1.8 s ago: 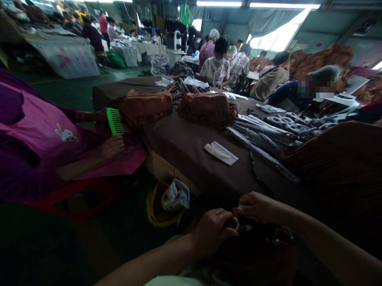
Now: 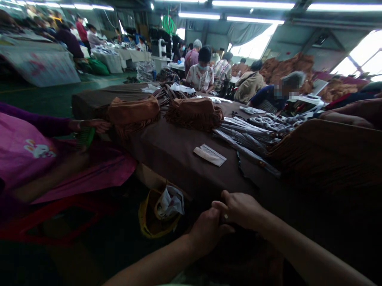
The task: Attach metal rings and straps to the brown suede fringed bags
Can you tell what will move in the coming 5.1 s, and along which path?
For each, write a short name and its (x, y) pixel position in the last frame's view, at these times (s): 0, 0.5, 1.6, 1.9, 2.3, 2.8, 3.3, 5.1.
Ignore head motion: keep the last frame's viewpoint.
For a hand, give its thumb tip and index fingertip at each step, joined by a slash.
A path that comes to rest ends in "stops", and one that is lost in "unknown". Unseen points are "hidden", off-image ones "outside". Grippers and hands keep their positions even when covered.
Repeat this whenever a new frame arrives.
brown suede fringed bag: (245, 258) (239, 252) (261, 259) (262, 264) (265, 270) (263, 271) (265, 267) hidden
plastic-wrapped brown strap: (230, 208) (235, 198) (230, 189) (229, 191) (239, 199) (239, 200) (235, 198) hidden
left hand: (232, 228)/(229, 217) (201, 195)/(204, 203) (312, 232)/(284, 220) (305, 240)/(292, 237) (331, 254)/(302, 244) (330, 259)/(306, 250) (320, 246)/(301, 246) unknown
right hand: (215, 207)/(220, 206) (274, 228)/(263, 217) (301, 240)/(286, 227) (298, 244)/(293, 234) (295, 247)/(296, 242) (295, 247)/(292, 238) (294, 246)/(291, 236) unknown

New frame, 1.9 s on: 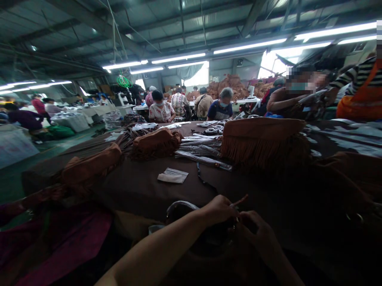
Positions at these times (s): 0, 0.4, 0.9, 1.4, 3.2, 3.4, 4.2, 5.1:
brown suede fringed bag: (218, 258) (220, 263) (219, 265) (220, 260) hidden hidden (209, 271) (213, 274)
plastic-wrapped brown strap: (180, 203) (182, 206) (182, 207) (180, 208) hidden hidden (174, 212) (179, 211)

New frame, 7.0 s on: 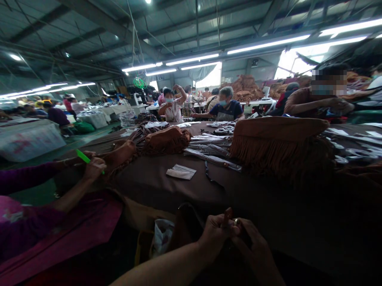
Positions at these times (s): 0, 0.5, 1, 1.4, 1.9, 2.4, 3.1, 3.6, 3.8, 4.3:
brown suede fringed bag: (222, 269) (217, 269) (214, 260) (213, 260) (210, 260) (207, 263) stops
left hand: (241, 231)/(237, 231) (240, 224)/(238, 230) (247, 211)/(245, 216) (244, 226)/(240, 224) (238, 227)/(233, 222) (235, 228)/(232, 223) (231, 227)/(228, 226) (233, 220)/(229, 224) (230, 221)/(229, 225) (239, 231)/(228, 232)
right hand: (235, 236)/(235, 223) (234, 232)/(234, 226) (244, 227)/(241, 222) (245, 229)/(241, 223) (242, 227)/(239, 223) (239, 230)/(238, 224) (235, 233)/(237, 223) (236, 231)/(237, 222) (235, 232)/(235, 223) (234, 231)/(239, 236)

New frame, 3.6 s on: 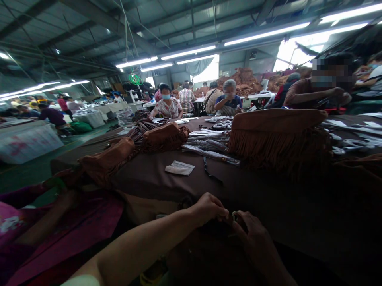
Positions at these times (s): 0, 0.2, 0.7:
left hand: (231, 213)/(228, 217) (229, 214)/(228, 217) (237, 223)/(227, 224)
right hand: (234, 223)/(236, 215) (234, 224)/(234, 215) (232, 224)/(238, 228)

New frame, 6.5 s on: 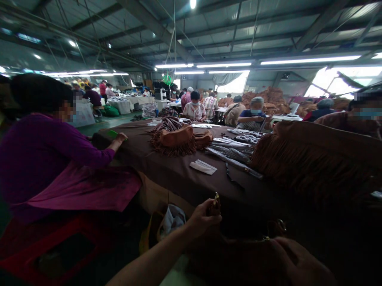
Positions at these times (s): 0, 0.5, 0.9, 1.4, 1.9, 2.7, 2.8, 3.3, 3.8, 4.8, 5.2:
brown suede fringed bag: (242, 256) (230, 278) (233, 265) (243, 251) (244, 252) (248, 252) (248, 252) (244, 255) (238, 260) stops
left hand: (224, 220)/(220, 210) (231, 250)/(224, 233) (232, 225)/(225, 225) (236, 222)/(228, 220) (237, 227)/(230, 223) (251, 227)/(244, 223) (251, 228)/(244, 224) (247, 232)/(244, 228) (243, 238)/(242, 233) (247, 232)/(243, 228) (246, 232)/(243, 230)
right hand: (266, 240)/(266, 239) (231, 226)/(230, 222) (240, 225)/(239, 230) (260, 230)/(258, 233) (261, 236)/(261, 241) (255, 229)/(253, 234) (256, 230)/(253, 234) (253, 237)/(252, 241) (248, 246)/(244, 249) (253, 236)/(250, 241) (253, 234)/(249, 235)

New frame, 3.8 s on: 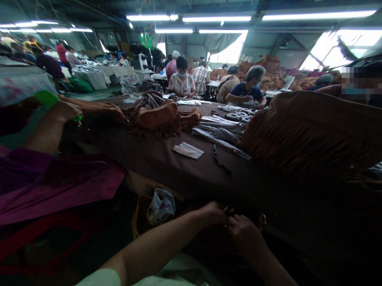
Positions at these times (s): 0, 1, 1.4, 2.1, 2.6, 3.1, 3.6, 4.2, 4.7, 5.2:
brown suede fringed bag: (220, 245) (221, 247) (222, 246) (228, 237) (228, 240) (227, 242) (224, 240) (233, 245) (229, 244) (228, 244)
left hand: (226, 224)/(225, 218) (231, 219)/(227, 213) (230, 218)/(227, 215) (221, 197)/(214, 180) (240, 207)/(244, 208) (236, 210)/(236, 213) (231, 211)/(229, 214) (258, 218)/(258, 222) (255, 225)/(257, 227) (251, 223)/(249, 224)
right hand: (231, 230)/(227, 233) (236, 222)/(234, 226) (237, 220)/(233, 220) (246, 208)/(244, 209) (245, 212)/(242, 213) (242, 215)/(238, 214) (238, 220)/(234, 221) (258, 214)/(253, 214) (258, 220)/(260, 225) (259, 218)/(258, 226)

